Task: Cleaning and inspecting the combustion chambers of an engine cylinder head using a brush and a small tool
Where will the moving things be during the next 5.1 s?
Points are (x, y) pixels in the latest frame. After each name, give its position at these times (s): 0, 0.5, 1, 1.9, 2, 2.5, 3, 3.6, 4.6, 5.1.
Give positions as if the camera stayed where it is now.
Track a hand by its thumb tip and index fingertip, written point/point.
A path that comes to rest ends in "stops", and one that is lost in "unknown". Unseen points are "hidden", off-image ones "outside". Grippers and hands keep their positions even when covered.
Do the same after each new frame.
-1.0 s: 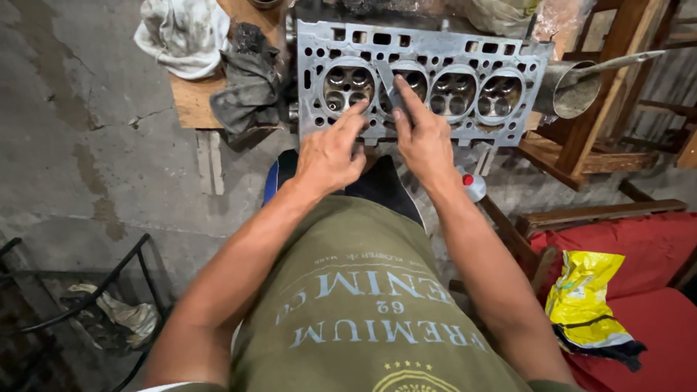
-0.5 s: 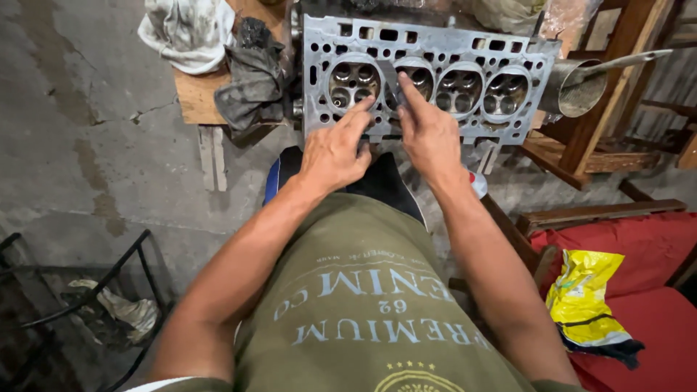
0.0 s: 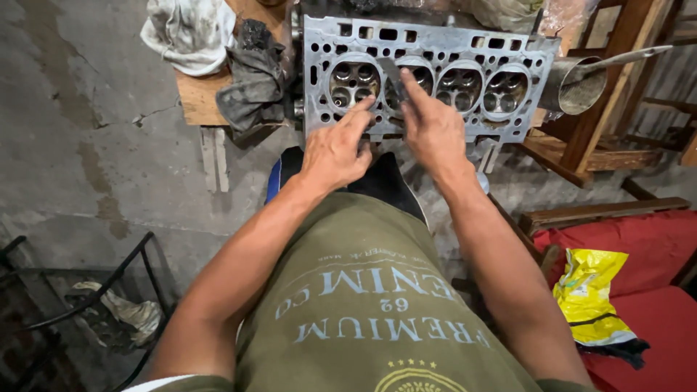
black and red utility knife: (402, 94) (403, 93) (461, 95) (539, 137) (541, 140) (548, 136) (536, 146) (530, 138) (519, 115) (505, 103)
left hand: (366, 149)/(371, 121) (367, 150)/(371, 120) (366, 150)/(374, 125) (425, 162)/(442, 144) (436, 163)/(453, 142) (473, 150)/(488, 114) (498, 153)/(510, 124) (462, 172)/(472, 155) (476, 153)/(500, 121) (475, 153)/(497, 113)
right hand: (402, 107)/(404, 71) (406, 103)/(404, 69) (454, 112)/(461, 78) (534, 149)/(547, 125) (537, 153)/(548, 129) (548, 151)/(552, 124) (530, 156)/(534, 123) (519, 155)/(535, 121) (522, 131)/(511, 100) (513, 117)/(505, 83)

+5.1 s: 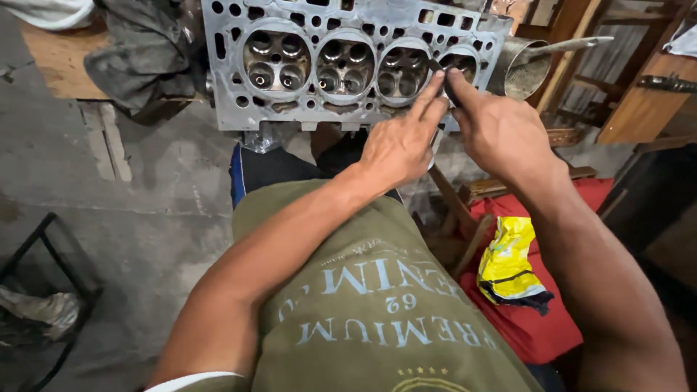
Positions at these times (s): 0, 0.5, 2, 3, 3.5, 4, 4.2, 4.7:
black and red utility knife: (453, 94) (458, 99) (445, 122) (392, 200) (382, 211) (370, 195) (375, 199) (405, 216)
left hand: (419, 146)/(444, 103) (415, 148)/(444, 105) (411, 159)/(440, 119) (397, 178)/(392, 163) (385, 192)/(381, 181) (369, 179)/(364, 171) (375, 182)/(370, 172) (403, 216)/(392, 206)
right hand: (460, 110)/(454, 69) (460, 118)/(453, 79) (433, 141)/(444, 100) (404, 196)/(376, 214) (385, 214)/(362, 230) (372, 203)/(354, 231) (376, 207)/(356, 231) (406, 245)/(389, 227)

